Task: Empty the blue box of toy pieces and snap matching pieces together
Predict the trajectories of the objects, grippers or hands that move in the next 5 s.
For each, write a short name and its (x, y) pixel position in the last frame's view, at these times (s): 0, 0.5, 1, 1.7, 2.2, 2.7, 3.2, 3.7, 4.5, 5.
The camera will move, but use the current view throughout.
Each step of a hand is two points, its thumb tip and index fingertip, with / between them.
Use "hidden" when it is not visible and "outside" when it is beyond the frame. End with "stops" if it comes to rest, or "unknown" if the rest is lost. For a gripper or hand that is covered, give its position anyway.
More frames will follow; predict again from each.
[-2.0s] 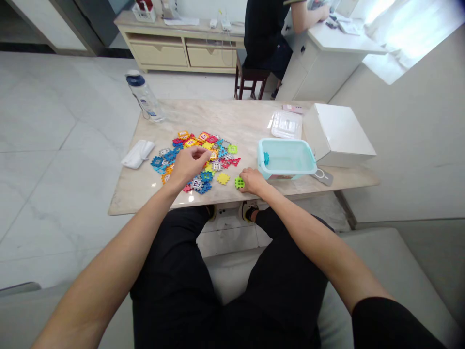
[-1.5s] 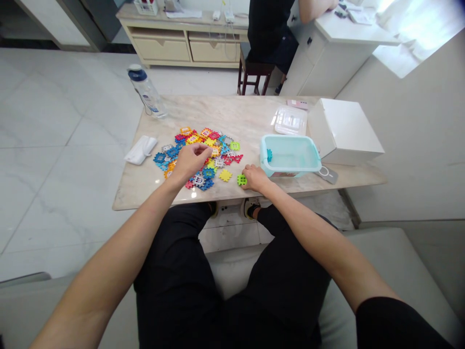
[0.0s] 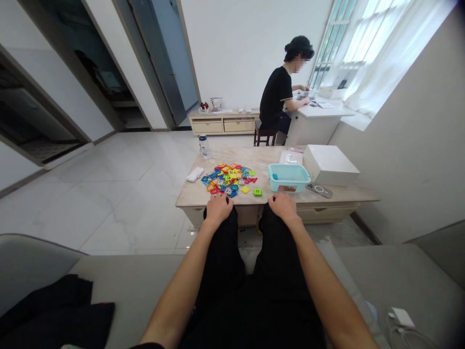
green square window tile: hidden hidden (225, 178) (244, 196) (243, 201) (263, 187) (259, 189) stops
left hand: (230, 199)/(228, 200) (226, 182)/(229, 182) (224, 176)/(225, 176) (240, 198)/(245, 198) (240, 207)/(247, 205) (231, 196)/(232, 195) (235, 193)/(237, 190) (235, 194)/(237, 192) (227, 183)/(227, 178) (230, 180)/(227, 176)
right hand: (267, 200)/(274, 202) (262, 200)/(260, 200) (258, 195)/(257, 195) (249, 192)/(248, 189) (243, 209)/(241, 196) (264, 190)/(263, 184) (260, 193)/(257, 187) (258, 189)/(256, 183) (251, 205)/(247, 200) (252, 204)/(248, 198)

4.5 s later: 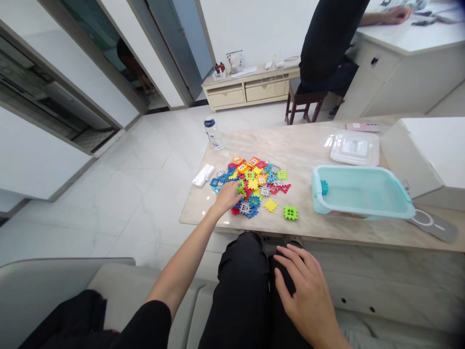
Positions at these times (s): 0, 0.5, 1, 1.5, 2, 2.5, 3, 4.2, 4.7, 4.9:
stack of green square tiles: (291, 213) (291, 213) (291, 213) (291, 213) (291, 213) (291, 213) (293, 211) (295, 210) (283, 284) (281, 328)
green square window tile: (241, 186) (241, 188) (248, 230) (265, 263) (275, 239) (292, 209) (293, 210) hidden hidden hidden
left hand: (242, 196)/(243, 187) (247, 191)/(243, 183) (250, 220)/(253, 219) (281, 254)/(276, 231) (273, 234)/(272, 219) (274, 246)/(278, 235) (270, 245)/(274, 236) (269, 241)/(275, 237) (262, 277)/(289, 264) (273, 339)/(300, 306)
right hand: (279, 271)/(272, 259) (281, 266)/(273, 252) (279, 268)/(273, 253) (274, 283)/(271, 250) (279, 251)/(276, 226) (296, 217)/(293, 204) (297, 218)/(294, 204) (292, 217)/(288, 202) (284, 298)/(270, 262) (286, 340)/(264, 310)

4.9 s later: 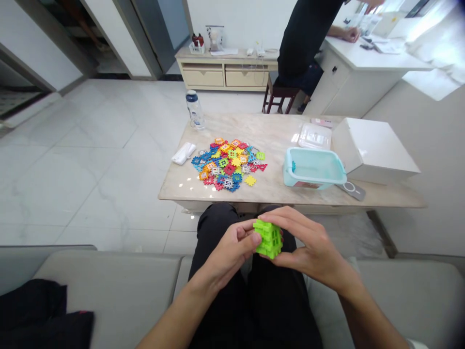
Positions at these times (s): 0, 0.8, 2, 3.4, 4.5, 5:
stack of green square tiles: (267, 238) (260, 271) (261, 264) (241, 264) (239, 269) (243, 262)
left hand: (266, 236)/(279, 228) (272, 289)/(272, 251) (277, 274)/(270, 252) (251, 275)/(256, 254) (244, 273)/(252, 253) (244, 269)/(248, 240)
right hand: (270, 247)/(259, 222) (260, 283)/(250, 257) (258, 277)/(251, 247) (243, 268)/(228, 245) (238, 275)/(222, 253) (242, 269)/(230, 244)

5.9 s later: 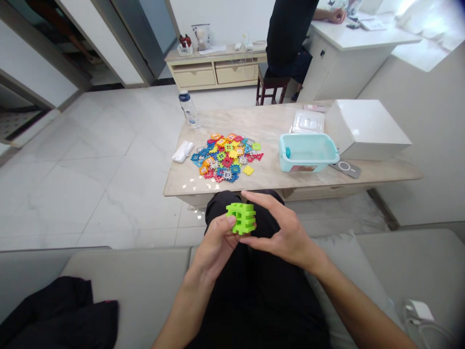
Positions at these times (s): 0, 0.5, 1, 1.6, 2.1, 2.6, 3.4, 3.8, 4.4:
stack of green square tiles: (242, 218) (250, 237) (249, 242) (255, 231) (253, 223) (249, 222) (251, 228) (248, 235) (249, 234)
left hand: (239, 217)/(245, 220) (243, 229)/(256, 233) (242, 228)/(259, 239) (244, 227)/(257, 225) (259, 236)/(256, 215) (262, 240)/(258, 220) (259, 242)/(261, 226) (256, 243)/(258, 228) (265, 250)/(257, 219)
right hand: (243, 240)/(245, 195) (237, 264)/(238, 214) (236, 266)/(237, 218) (242, 246)/(239, 211) (245, 237)/(239, 208) (242, 236)/(237, 206) (242, 247)/(237, 212) (241, 249)/(233, 222) (243, 249)/(238, 221)

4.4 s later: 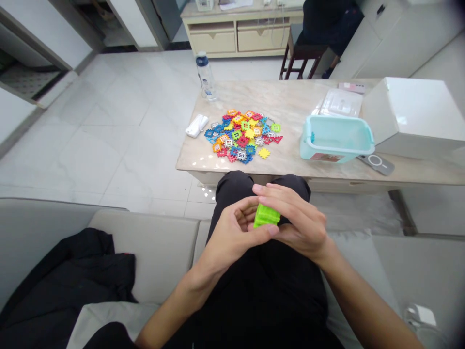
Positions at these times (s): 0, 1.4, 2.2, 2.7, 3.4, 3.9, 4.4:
stack of green square tiles: (267, 216) (221, 188) (209, 155) (204, 157) stops
left hand: (285, 235)/(275, 202) (232, 196)/(233, 187) (217, 162)/(214, 156) (204, 162)/(205, 151) (207, 163)/(205, 153) (197, 168)/(193, 158) (200, 167)/(199, 157)
right hand: (258, 230)/(260, 201) (222, 195)/(209, 173) (247, 171)/(242, 150) (258, 164)/(247, 151) (256, 163)/(245, 156) (250, 167)/(241, 163) (246, 173)/(239, 172)

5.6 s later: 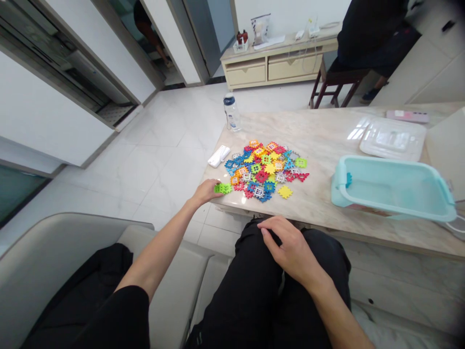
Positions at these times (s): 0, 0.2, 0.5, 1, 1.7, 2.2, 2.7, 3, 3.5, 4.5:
stack of green square tiles: (223, 188) (222, 188) (224, 185) (227, 186) (235, 201) outside outside outside (269, 187) (255, 180)
left hand: (223, 193)/(221, 185) (222, 194)/(220, 185) (226, 191)/(223, 183) (227, 192)/(224, 188) (238, 199)/(239, 201) outside/(253, 303) outside outside/(245, 318) (276, 192)/(275, 190) (260, 189)/(265, 170)
right hand: (265, 230)/(257, 229) (266, 229)/(258, 228) (272, 231)/(263, 231) (282, 234)/(273, 233) (259, 239)/(265, 209) outside/(201, 338) outside outside (260, 194)/(258, 167) (246, 174)/(246, 176)

